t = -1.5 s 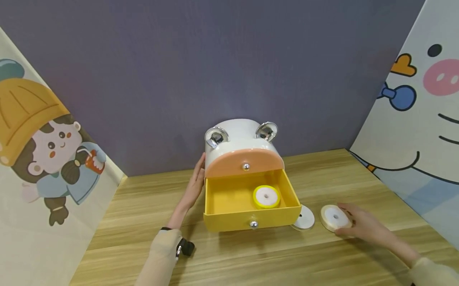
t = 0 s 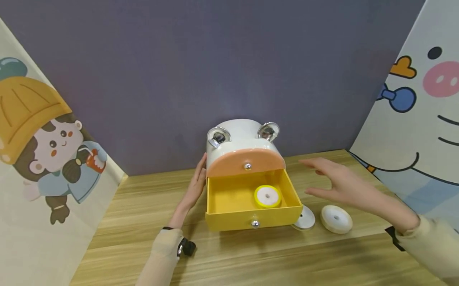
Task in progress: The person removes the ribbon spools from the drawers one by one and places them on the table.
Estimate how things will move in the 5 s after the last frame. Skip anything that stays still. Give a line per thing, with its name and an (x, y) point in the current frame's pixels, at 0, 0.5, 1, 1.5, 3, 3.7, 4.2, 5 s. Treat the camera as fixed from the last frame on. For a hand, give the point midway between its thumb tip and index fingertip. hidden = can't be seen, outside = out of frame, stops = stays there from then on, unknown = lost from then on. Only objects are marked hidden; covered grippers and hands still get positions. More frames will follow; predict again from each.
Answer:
yellow ribbon spool: (268, 196) (268, 196) (268, 196) (268, 196) (265, 198) (264, 194) (267, 189) (304, 186)
right hand: (306, 178) (280, 185) (270, 192) (266, 197) (266, 198) (260, 198) (265, 192) (300, 190)

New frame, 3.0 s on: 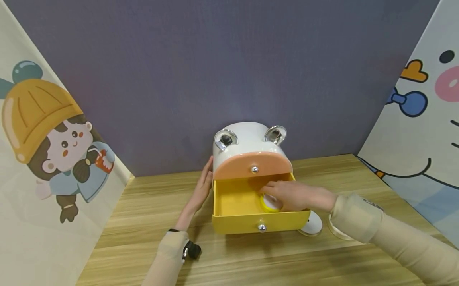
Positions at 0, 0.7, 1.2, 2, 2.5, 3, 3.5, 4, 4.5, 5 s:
yellow ribbon spool: (272, 201) (271, 197) (275, 192) (313, 190) (336, 207) (331, 236) (327, 249) (322, 263) stops
right hand: (273, 202) (267, 201) (272, 195) (308, 194) (331, 210) (326, 238) (321, 252) (316, 265) (314, 268) (314, 271)

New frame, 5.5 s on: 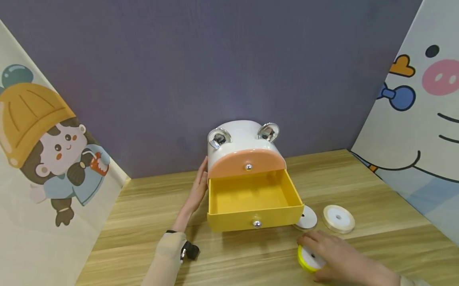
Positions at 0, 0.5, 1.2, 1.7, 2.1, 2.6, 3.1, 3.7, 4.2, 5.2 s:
yellow drawer: (252, 202) (252, 202) (252, 202) (254, 201) (253, 201) (253, 199) (252, 195) (250, 190) (249, 186) (248, 182)
right hand: (307, 263) (288, 265) (261, 247) (254, 233) (254, 232) (254, 226) (251, 216) (249, 204) (247, 197) (247, 193)

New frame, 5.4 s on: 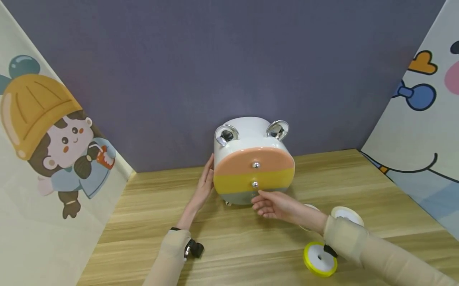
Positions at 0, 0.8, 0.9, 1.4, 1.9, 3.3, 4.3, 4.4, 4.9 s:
gray-green drawer: (253, 198) (253, 197) (253, 198) (253, 197) (254, 199) (257, 209) (259, 214) stops
right hand: (256, 200) (252, 205) (252, 205) (252, 205) (253, 211) (256, 233) (261, 247) (261, 252) (260, 225)

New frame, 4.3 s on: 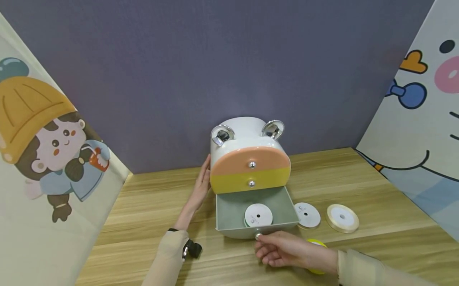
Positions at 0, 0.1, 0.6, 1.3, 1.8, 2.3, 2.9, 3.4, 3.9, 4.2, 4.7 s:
green ribbon spool: (258, 216) (258, 216) (258, 216) (258, 216) (257, 218) (257, 218) (260, 212) (268, 210) (290, 210) (321, 221) (345, 242)
right hand: (258, 247) (259, 253) (257, 225) (259, 217) (259, 218) (262, 217) (262, 213) (270, 210) (291, 208) (323, 221) (351, 242)

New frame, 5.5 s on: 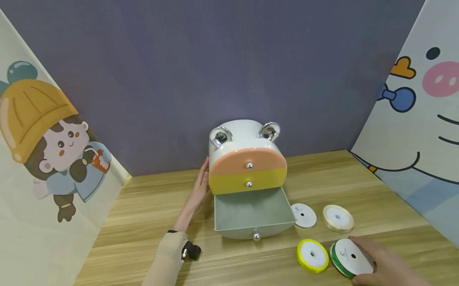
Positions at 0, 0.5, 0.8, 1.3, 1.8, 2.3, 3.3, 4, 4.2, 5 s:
gray-green drawer: (253, 214) (253, 214) (253, 214) (253, 214) (253, 214) (253, 214) (253, 213) (252, 208) (251, 206) (249, 200)
right hand: (354, 259) (354, 260) (353, 262) (352, 262) (313, 248) (266, 257) (253, 242) (251, 229) (251, 226) (249, 213)

